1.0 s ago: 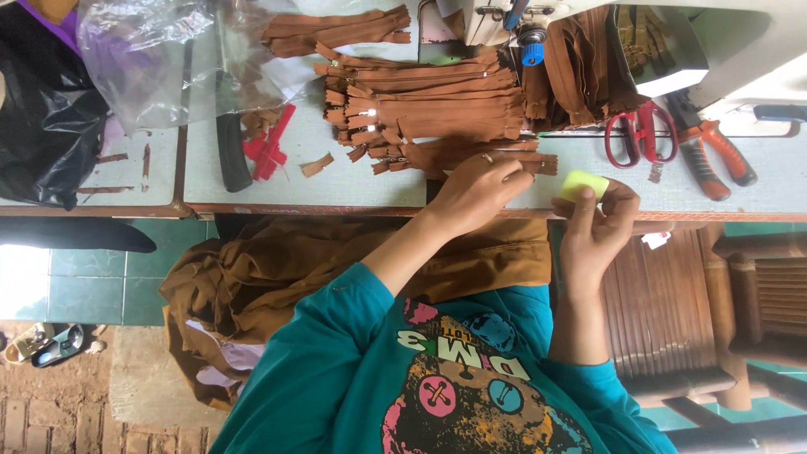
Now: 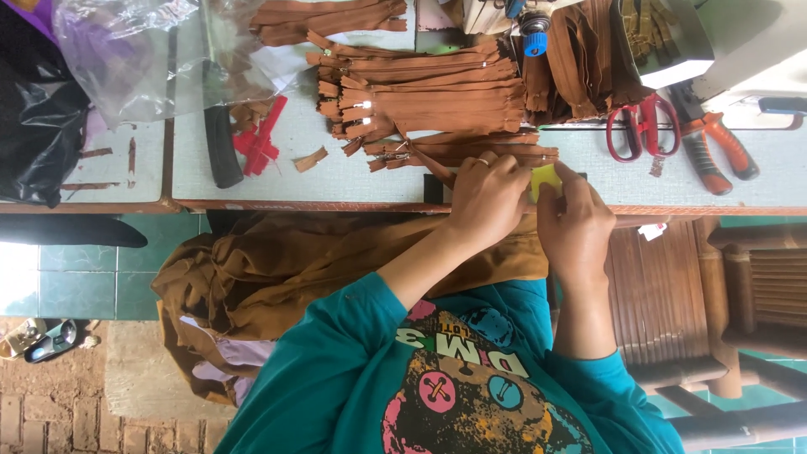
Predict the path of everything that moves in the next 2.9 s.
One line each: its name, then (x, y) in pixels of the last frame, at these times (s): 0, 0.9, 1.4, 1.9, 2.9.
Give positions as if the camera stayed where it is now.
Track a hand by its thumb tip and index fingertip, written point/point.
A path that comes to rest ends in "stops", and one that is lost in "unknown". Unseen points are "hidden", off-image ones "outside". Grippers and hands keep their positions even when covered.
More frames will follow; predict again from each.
yellow-green tailor's chalk: (545, 180) (542, 179) (546, 163) (559, 151) (554, 132)
brown zipper: (454, 182) (450, 179) (466, 182) (453, 152) (456, 147)
left hand: (523, 192)/(519, 187) (518, 181)/(519, 182) (464, 168)/(484, 155) (423, 158)/(424, 156) (436, 144)/(431, 150)
right hand: (555, 185)/(561, 168) (548, 183)/(552, 165) (542, 191)/(539, 167) (544, 167)/(551, 160) (521, 163)/(545, 136)

